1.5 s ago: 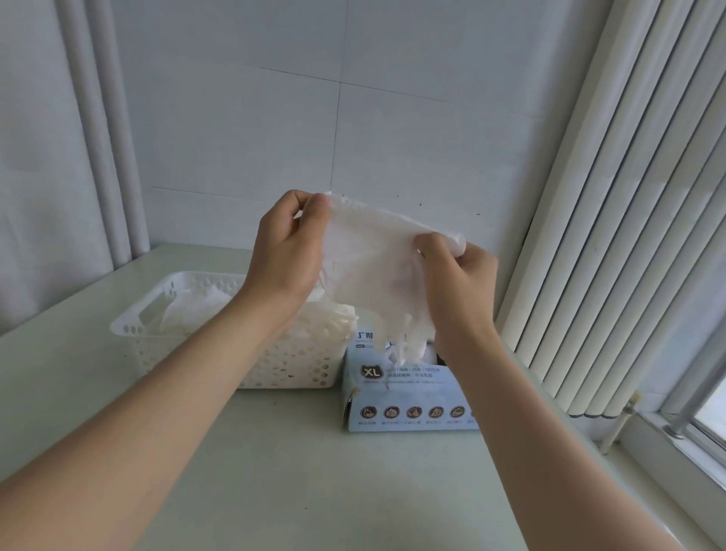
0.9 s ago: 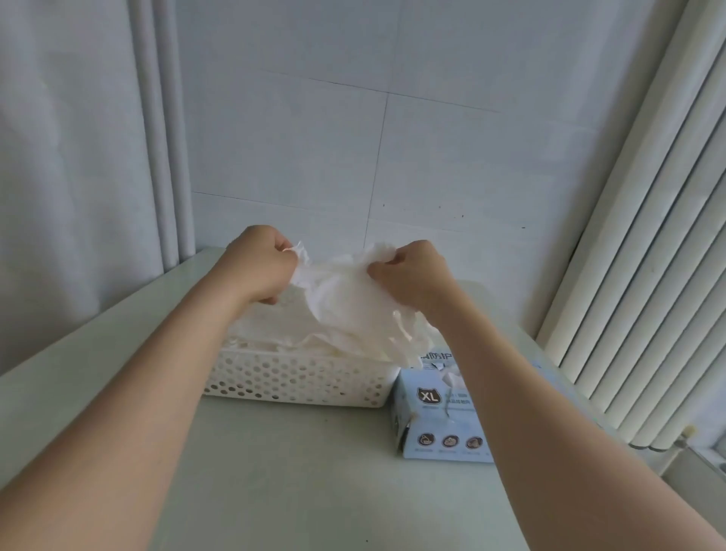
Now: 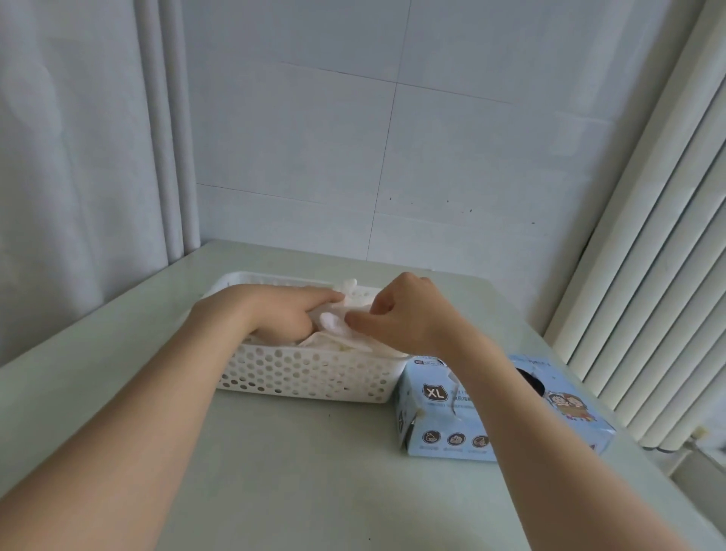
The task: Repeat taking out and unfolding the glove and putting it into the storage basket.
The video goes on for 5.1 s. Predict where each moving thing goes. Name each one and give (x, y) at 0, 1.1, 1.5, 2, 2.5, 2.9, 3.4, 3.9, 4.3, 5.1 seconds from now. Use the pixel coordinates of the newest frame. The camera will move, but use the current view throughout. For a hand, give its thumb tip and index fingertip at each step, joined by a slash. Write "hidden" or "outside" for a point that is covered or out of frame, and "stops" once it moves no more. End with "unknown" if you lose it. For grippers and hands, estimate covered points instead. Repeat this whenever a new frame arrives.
white disposable glove: hidden (474, 374) (472, 375) (466, 372) (491, 331) (480, 337) (474, 344) (531, 300) (477, 311) (475, 278)
left hand: (305, 331)/(347, 299) (455, 321)/(444, 298) (487, 408)/(429, 364) (484, 408)/(432, 362) (485, 402)/(430, 366) (479, 295)/(463, 303) (468, 308)/(461, 300) (465, 358)/(475, 318) (497, 314)/(496, 282) (433, 233)/(437, 248)
right hand: (350, 312)/(392, 336) (471, 321)/(478, 342) (480, 365)/(499, 371) (481, 359)/(480, 352) (528, 296)/(515, 285) (506, 321)/(478, 302) (478, 313)/(477, 340) (585, 266)/(551, 271) (497, 290)/(494, 291) (536, 287)/(519, 245)

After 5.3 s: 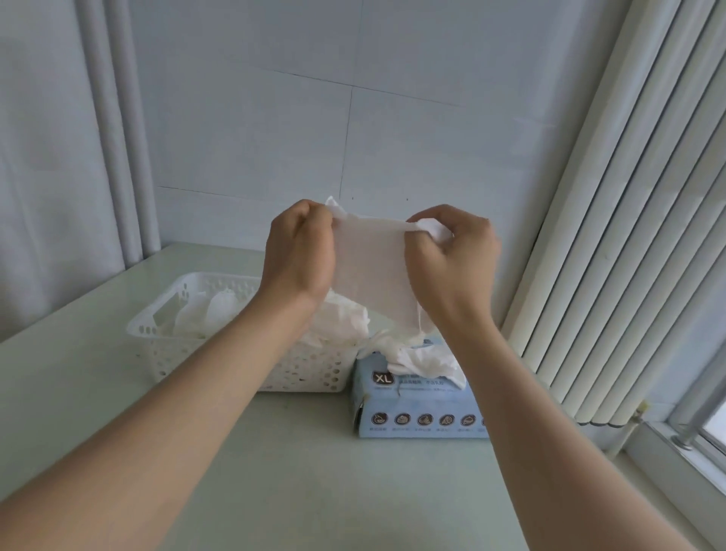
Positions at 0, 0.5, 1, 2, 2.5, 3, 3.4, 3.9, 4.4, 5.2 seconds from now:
white disposable glove: (374, 264) (297, 276) (288, 309) (321, 313) hidden hidden hidden hidden hidden hidden
white disposable glove: (417, 359) (417, 359) (417, 359) (417, 359) (416, 355) (402, 326) (418, 317) (373, 288) (293, 292) (304, 311)
left hand: (323, 212)/(321, 238) (236, 227)/(244, 244) (218, 280)/(216, 255) (301, 301)/(301, 273) (407, 349)/(415, 327) (407, 275)/(384, 294) (396, 275)/(393, 287) (318, 233)/(306, 236) (216, 245)/(206, 250) (312, 317)/(310, 299)
right hand: (424, 239)/(402, 236) (339, 254)/(356, 249) (300, 266)/(315, 272) (374, 291)/(361, 297) (441, 305)/(415, 317) (424, 334)/(407, 308) (469, 297)/(451, 291) (401, 256)/(413, 288) (321, 264)/(334, 272) (322, 305)/(327, 295)

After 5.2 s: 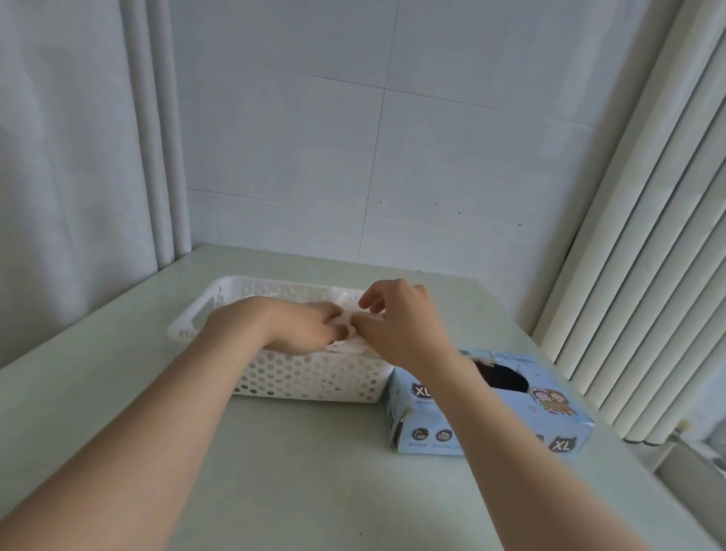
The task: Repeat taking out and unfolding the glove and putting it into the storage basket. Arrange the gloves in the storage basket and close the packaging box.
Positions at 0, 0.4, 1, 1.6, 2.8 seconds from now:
light blue glove box: (485, 402) (485, 402) (482, 402) (513, 371) (486, 359)
left hand: (349, 325)/(345, 305) (347, 325)/(343, 319) (468, 388)/(457, 351) (483, 436)/(479, 325) (408, 426)/(431, 347)
right hand: (359, 313)/(363, 302) (382, 333)/(368, 338) (484, 360)/(485, 344) (557, 346)/(575, 310) (578, 332)/(574, 321)

